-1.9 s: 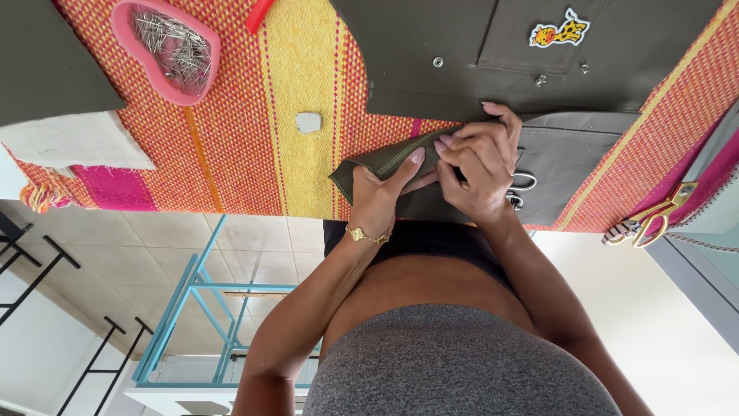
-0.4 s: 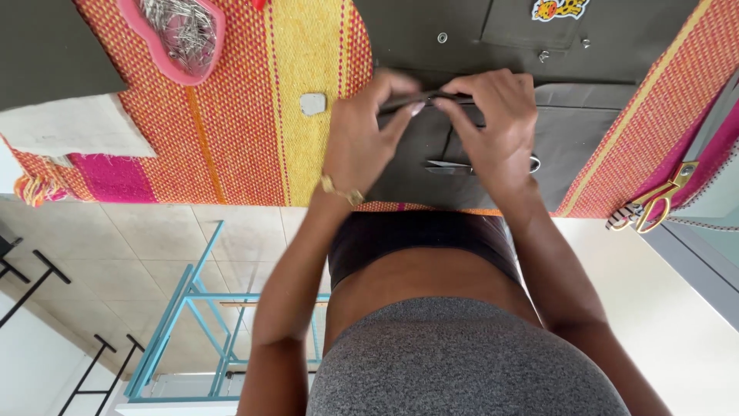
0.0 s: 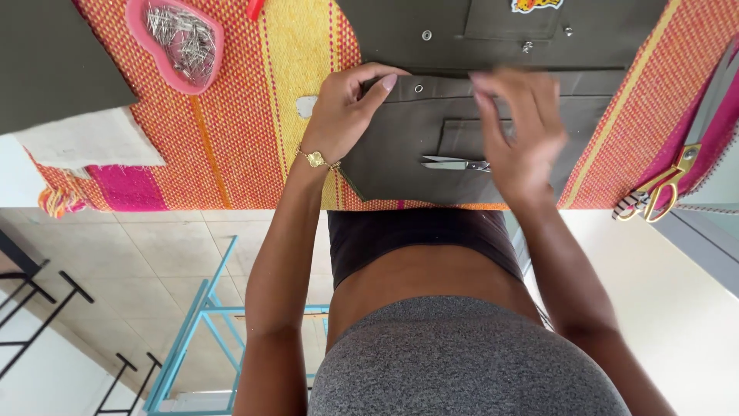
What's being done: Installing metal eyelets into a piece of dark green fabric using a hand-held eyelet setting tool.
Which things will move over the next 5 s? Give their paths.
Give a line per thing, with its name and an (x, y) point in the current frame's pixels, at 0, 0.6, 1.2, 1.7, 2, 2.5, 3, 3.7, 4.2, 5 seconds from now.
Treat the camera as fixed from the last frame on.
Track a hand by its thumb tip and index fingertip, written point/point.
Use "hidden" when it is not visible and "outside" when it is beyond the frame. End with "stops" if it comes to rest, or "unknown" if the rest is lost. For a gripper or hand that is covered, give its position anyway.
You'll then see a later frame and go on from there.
dark green fabric panel with pocket: (473, 133) (491, 141) (492, 142) (496, 140) (491, 140) stops
left hand: (393, 78)/(411, 79) (422, 98)/(422, 84) (414, 99)/(414, 102) (412, 98)/(413, 97) (410, 99)/(414, 93) (412, 97)/(415, 94) (411, 98)/(414, 94) (413, 97)/(415, 93) (414, 99)/(418, 97) (416, 102)/(418, 104)
right hand: (484, 86)/(479, 82) (433, 91)/(434, 78) (427, 91)/(434, 94) (424, 90)/(431, 87) (420, 94)/(433, 88) (423, 93)/(431, 90) (427, 95)/(429, 84) (425, 92)/(432, 87) stops

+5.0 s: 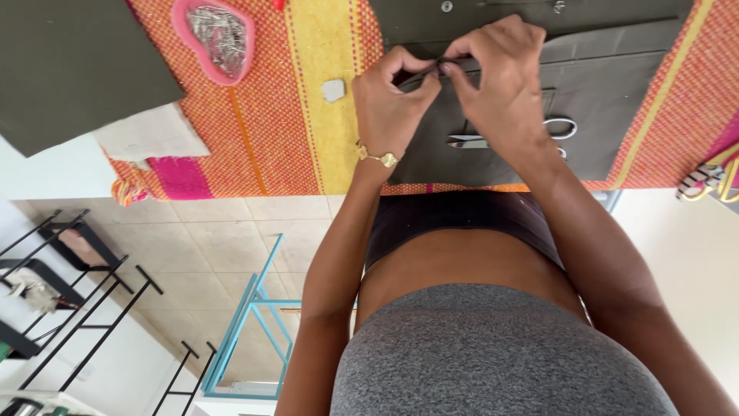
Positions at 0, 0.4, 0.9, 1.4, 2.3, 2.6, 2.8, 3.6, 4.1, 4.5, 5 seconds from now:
dark green fabric panel with pocket: (514, 107) (517, 109) (518, 109) (521, 108) (520, 107) (519, 108) (520, 107) (502, 65) (507, 72) (507, 101) (510, 105)
small metal eyelet ring: (440, 68) (437, 62) (438, 65) (441, 65) (438, 65) (440, 66) (441, 67) hidden hidden (443, 51) (438, 58)
left hand: (433, 73)/(435, 74) (425, 66)/(431, 54) (431, 66)/(440, 60) (427, 63)/(432, 59) (428, 62)/(431, 56) (433, 70)/(433, 71) (434, 74)/(433, 80) (426, 83)/(440, 76) (420, 63)/(432, 62) (414, 47)/(418, 42) (426, 54)/(428, 45)
right hand: (446, 64)/(451, 60) (452, 62)/(452, 50) (439, 66)/(452, 53) (442, 67)/(441, 51) (441, 60)/(443, 59) (451, 56)/(440, 61) (453, 56)/(452, 62) (441, 49)/(448, 65) (443, 44)/(450, 65) (446, 58)/(461, 41) (453, 58)/(462, 56)

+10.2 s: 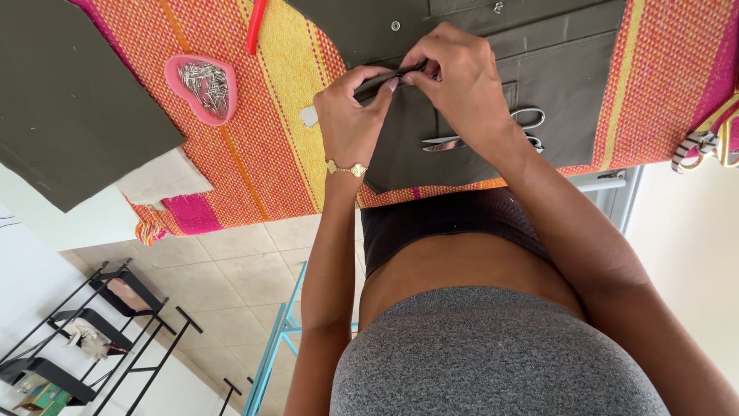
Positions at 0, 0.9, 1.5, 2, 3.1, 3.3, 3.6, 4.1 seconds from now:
dark green fabric panel with pocket: (479, 109) (465, 78) (462, 73) (464, 77) (461, 86) (462, 86) (458, 85) (429, 100)
small metal eyelet ring: (401, 79) (397, 68) (402, 44) (402, 44) outside (394, 32) (403, 78) (413, 77)
left hand: (391, 80)/(395, 75) (387, 68)/(393, 67) (386, 65)/(392, 65) (391, 67)/(395, 69) (383, 67)/(393, 66) (383, 66)/(393, 65) (383, 63)/(396, 65) (376, 63)/(395, 66)
right hand: (408, 75)/(406, 69) (403, 61)/(403, 59) (407, 61)/(409, 61) (419, 3)/outside outside (412, 20)/(406, 28) (405, 70)/(401, 69) (408, 65)/(409, 69)

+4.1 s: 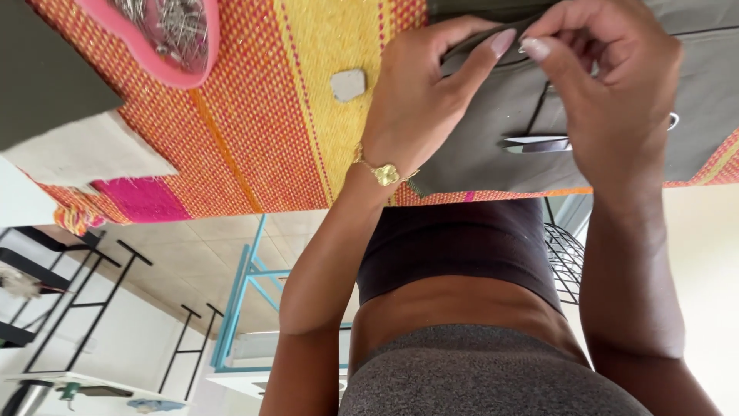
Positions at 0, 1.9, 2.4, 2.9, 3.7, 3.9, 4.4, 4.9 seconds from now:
dark green fabric panel with pocket: (566, 106) (520, 126) (537, 121) (545, 119) (618, 130) (626, 126) (637, 124) (630, 122)
left hand: (508, 36)/(520, 38) (488, 46)/(449, 70) (486, 44)/(450, 66) (519, 69)/(498, 36) (521, 78)/(522, 55) (518, 77)/(520, 52) (506, 76)/(511, 52) (513, 86)/(523, 82)

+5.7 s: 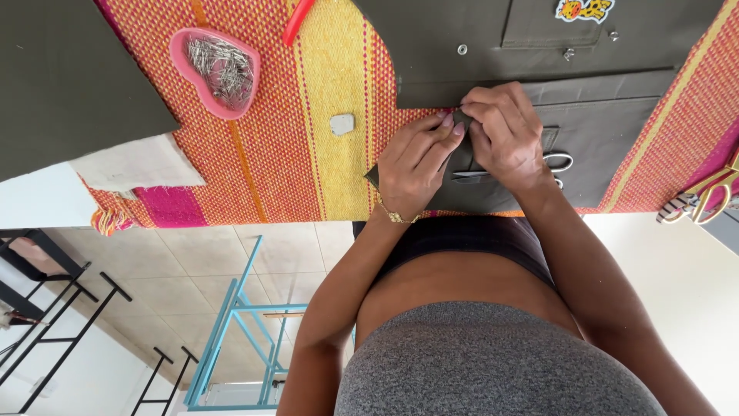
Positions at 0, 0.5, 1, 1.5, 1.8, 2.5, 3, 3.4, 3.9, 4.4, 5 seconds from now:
dark green fabric panel with pocket: (525, 148) (525, 146) (532, 138) (532, 133) (535, 131) (540, 131) (543, 132) (544, 135) (542, 141) (543, 139) (537, 142)
left hand: (457, 131)/(467, 126) (448, 122)/(459, 114) (451, 120)/(460, 119) (454, 126)/(459, 128) (460, 124)/(463, 127) (457, 123)/(470, 120) (461, 127)/(474, 124) (464, 126)/(473, 126) (457, 115)/(469, 110) (463, 109)/(466, 117) (464, 112)/(471, 119)
right hand: (468, 105)/(462, 106) (468, 107)/(467, 108) (466, 109)/(467, 112) (472, 109)/(469, 113) (473, 108)/(469, 115) (474, 103)/(469, 106) (472, 108)/(470, 109) (470, 108)/(468, 109) (473, 105)/(471, 105) (477, 109)/(473, 108) (516, 181)/(522, 171)

